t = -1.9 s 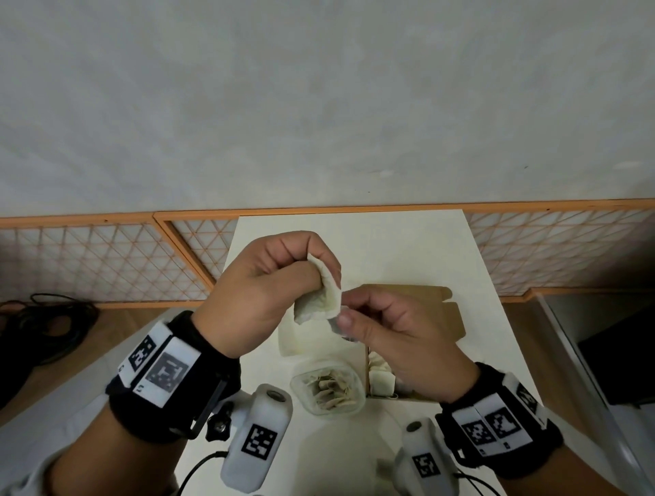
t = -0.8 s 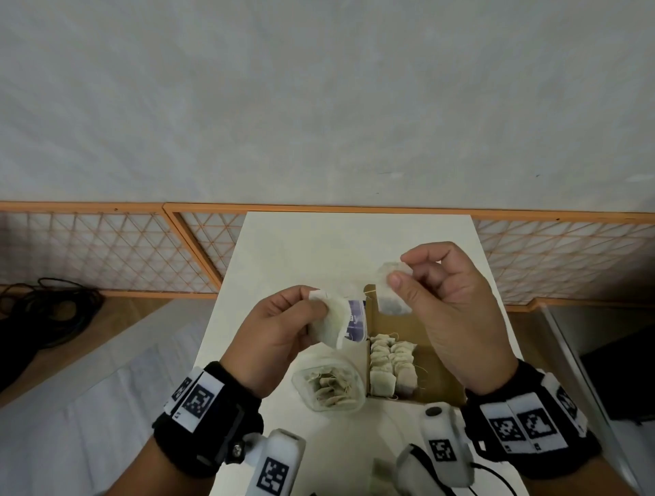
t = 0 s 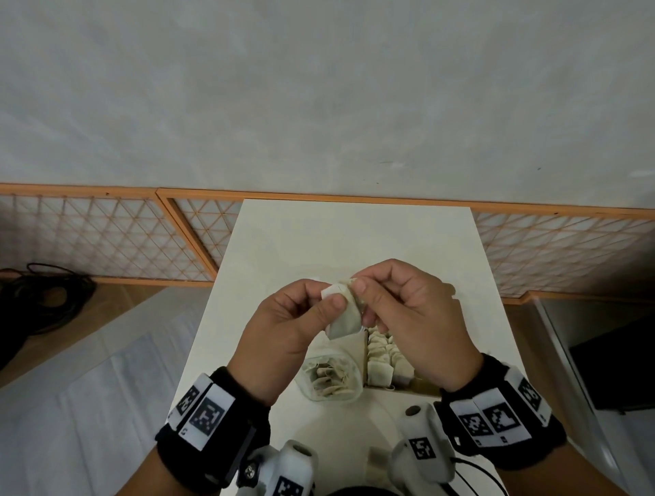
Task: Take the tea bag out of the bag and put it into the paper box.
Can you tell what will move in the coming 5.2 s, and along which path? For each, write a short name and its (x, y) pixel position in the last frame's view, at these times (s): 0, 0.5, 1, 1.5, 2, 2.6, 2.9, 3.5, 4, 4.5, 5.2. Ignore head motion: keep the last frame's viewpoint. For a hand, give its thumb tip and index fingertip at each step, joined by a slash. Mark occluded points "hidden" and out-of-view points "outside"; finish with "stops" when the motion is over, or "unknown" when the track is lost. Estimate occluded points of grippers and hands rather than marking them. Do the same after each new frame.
white tea bag: (342, 310) (349, 307) (341, 318) (329, 335) (335, 348) (339, 317) (367, 305) (391, 299) (426, 305) (408, 369) (397, 364)
white tea bag: (378, 466) (378, 466) (378, 466) (378, 466) (370, 461) (387, 294) (404, 273) (409, 288) (430, 304) (409, 367) (398, 361)
left hand: (338, 300)/(339, 303) (345, 299)/(346, 296) (341, 304)/(340, 305) (324, 328)/(320, 335) (328, 339)/(326, 347) (334, 303)/(336, 302) (357, 305)/(358, 307) (382, 285)/(385, 283) (412, 299)/(412, 278) (322, 363)/(323, 356) (312, 383)/(315, 376)
right hand: (363, 285)/(356, 289) (362, 276)/(355, 284) (356, 293)/(348, 295) (384, 440)/(373, 431) (385, 453)/(370, 440) (393, 304)/(388, 293) (404, 278)/(406, 284) (398, 304)/(401, 301) (411, 318)/(408, 310) (411, 377)/(426, 376) (399, 368)/(408, 361)

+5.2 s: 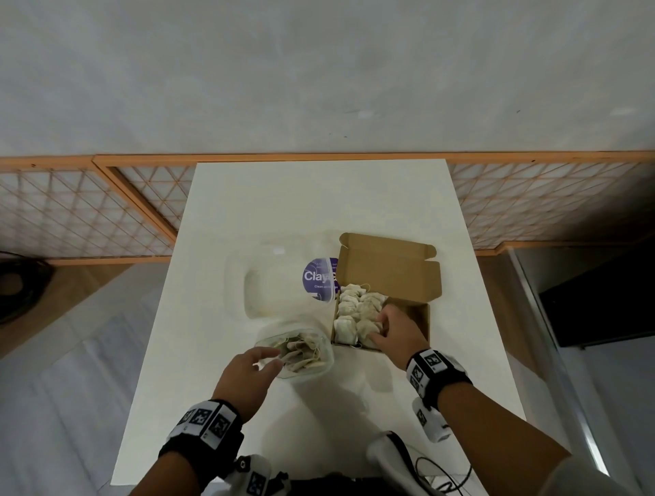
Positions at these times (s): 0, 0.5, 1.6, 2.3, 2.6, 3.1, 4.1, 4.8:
white tea bag: hidden hidden hidden (291, 311) (291, 295) (282, 277) (263, 282) (298, 293)
white tea bag: hidden hidden hidden (313, 327) (315, 323) (327, 304) (324, 280) (328, 255)
left hand: (279, 361)/(282, 353) (278, 356)/(276, 353) (284, 362)/(284, 355) (287, 326)/(291, 331) (276, 324)/(287, 315) (269, 276)/(269, 294) (285, 276)/(282, 288) (297, 287)/(297, 289)
right hand: (371, 335)/(380, 327) (374, 331)/(383, 320) (303, 348)/(305, 350) (303, 306)/(298, 310) (303, 302)/(294, 302) (305, 274)/(309, 285) (299, 279)/(298, 288) (300, 257)/(296, 268)

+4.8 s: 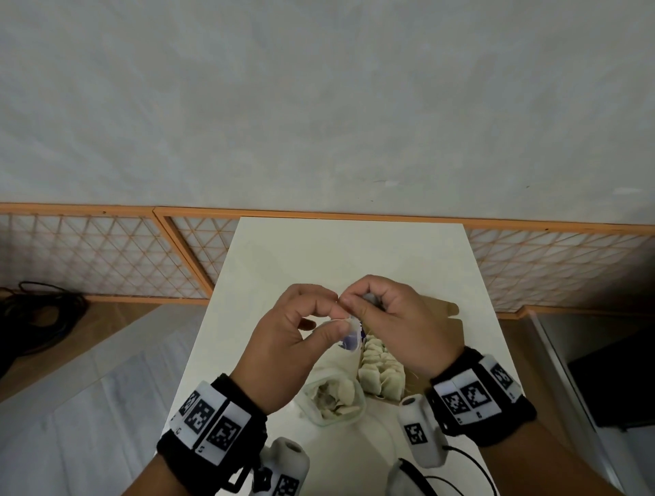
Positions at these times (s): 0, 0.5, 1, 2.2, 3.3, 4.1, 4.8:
white tea bag: (348, 329) (290, 307) (335, 352) (344, 340) (276, 369) (290, 370) (348, 358)
white tea bag: (370, 301) (368, 332) (356, 306) (343, 301) hidden hidden hidden
white tea bag: hidden hidden hidden hidden hidden (348, 354) (371, 323)
left hand: (346, 324)/(347, 326) (295, 291)/(288, 285) (338, 344)/(338, 342) (353, 334)/(351, 331) (280, 352)/(276, 348) (294, 358)/(295, 349) (355, 344)/(360, 341)
right hand: (347, 300)/(343, 310) (359, 313)/(342, 315) (364, 296)/(364, 285) (351, 314)/(359, 315) (338, 383)/(366, 370) (351, 355)/(357, 363) (385, 316)/(380, 335)

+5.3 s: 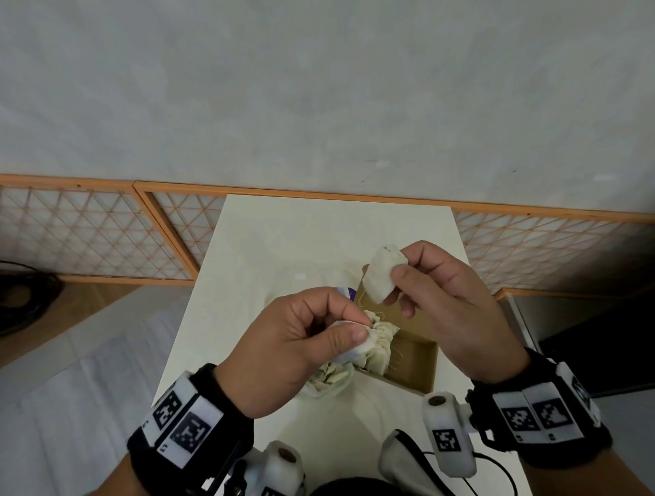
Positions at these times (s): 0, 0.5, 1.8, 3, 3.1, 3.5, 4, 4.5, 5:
brown paper box: (401, 337) (401, 337) (401, 337) (401, 337) (405, 321) (401, 328) (386, 328) stops
clear plastic bag of tea bags: (327, 379) (327, 379) (327, 379) (327, 379) (327, 379) (327, 379) (311, 367) (313, 372) (296, 381)
white tea bag: (353, 344) (345, 328) hidden hidden hidden hidden hidden hidden hidden
white tea bag: (383, 273) (380, 274) (427, 339) (404, 341) stops
left hand: (359, 332)/(363, 331) (348, 329)/(354, 323) (333, 350)/(335, 343) (310, 373)/(311, 370) (309, 375)/(310, 369) (290, 373)/(298, 359) (280, 386)/(303, 352) (286, 392)/(312, 354) (312, 369)/(328, 337)
right hand: (398, 267)/(388, 280) (396, 276)/(397, 284) (426, 341)/(430, 347) (385, 380)/(387, 375) (397, 379)/(391, 378) (423, 406)/(414, 401) (310, 378)/(301, 373) (323, 379)/(322, 385) (345, 361)/(346, 364)

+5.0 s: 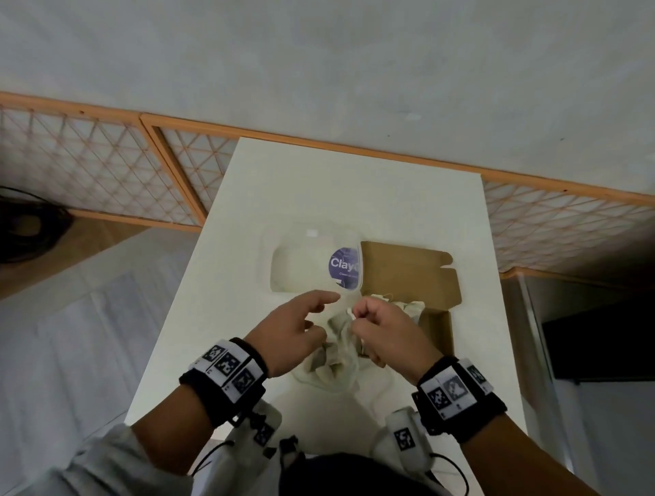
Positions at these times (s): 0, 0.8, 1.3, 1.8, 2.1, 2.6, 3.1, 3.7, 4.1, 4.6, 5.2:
white tea bag: (343, 325) (333, 286) (317, 291) (297, 312) (291, 297) (289, 306) (291, 306) (392, 296) (387, 300) (389, 315) (395, 290)
white tea bag: hidden hidden hidden hidden hidden hidden (354, 311) (400, 268) (400, 283) (400, 306) (401, 284)
left hand: (320, 329)/(339, 298) (342, 288)/(327, 282) (311, 281)/(311, 294) (292, 301)/(293, 312) (289, 285)/(290, 295) (284, 293)/(285, 304) (286, 295)/(286, 307) (380, 290)/(377, 296) (387, 288)/(386, 266) (390, 297)/(398, 303) (390, 271)/(391, 282)
right hand: (356, 325)/(356, 327) (358, 281)/(358, 289) (337, 336)/(328, 338) (320, 359)/(312, 364) (328, 349)/(325, 352) (326, 350)/(322, 342) (358, 308)/(362, 320) (416, 267)/(399, 283) (419, 272)/(406, 300) (442, 252)/(427, 263) (441, 259)/(418, 235)

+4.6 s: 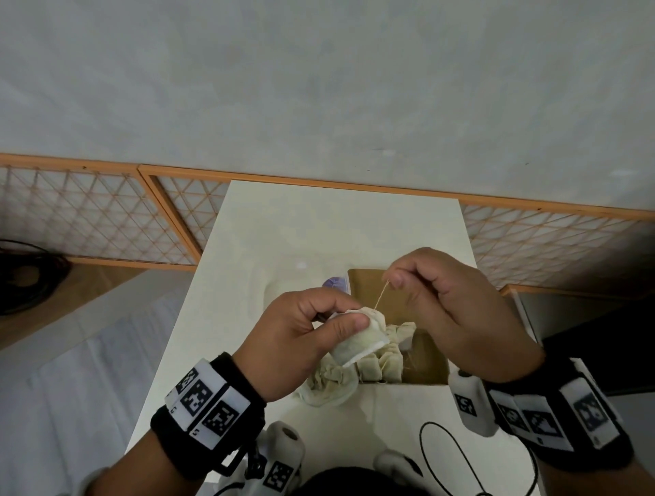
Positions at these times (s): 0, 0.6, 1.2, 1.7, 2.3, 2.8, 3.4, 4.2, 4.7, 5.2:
clear plastic bag of tea bags: (329, 380) (329, 380) (329, 380) (329, 380) (329, 380) (324, 376) (314, 375) (315, 363) (329, 376) (329, 376)
white tea bag: (359, 336) (367, 309) (369, 303) (423, 351) (408, 338) (410, 336) (410, 336) (410, 336) (410, 336) hidden
white tea bag: (368, 327) (369, 307) (366, 305) (420, 355) (405, 341) (409, 341) (409, 341) (409, 341) hidden hidden
white tea bag: hidden hidden hidden hidden hidden hidden hidden hidden (332, 342) (325, 327)
left hand: (361, 320)/(368, 325) (360, 296)/(362, 306) (366, 290)/(358, 296) (323, 344)/(321, 347) (304, 373)/(305, 366) (307, 372)/(297, 360) (301, 372)/(293, 363) (295, 358)/(291, 354) (295, 338)/(290, 332) (328, 330)/(325, 330)
right hand: (401, 276)/(391, 287) (401, 282)/(381, 262) (380, 297)/(372, 300) (427, 346)/(423, 349) (407, 333)/(410, 340) (406, 361)/(417, 373) (321, 383)/(312, 379) (319, 362)/(326, 365) (343, 339)/(348, 343) (353, 320)/(343, 326)

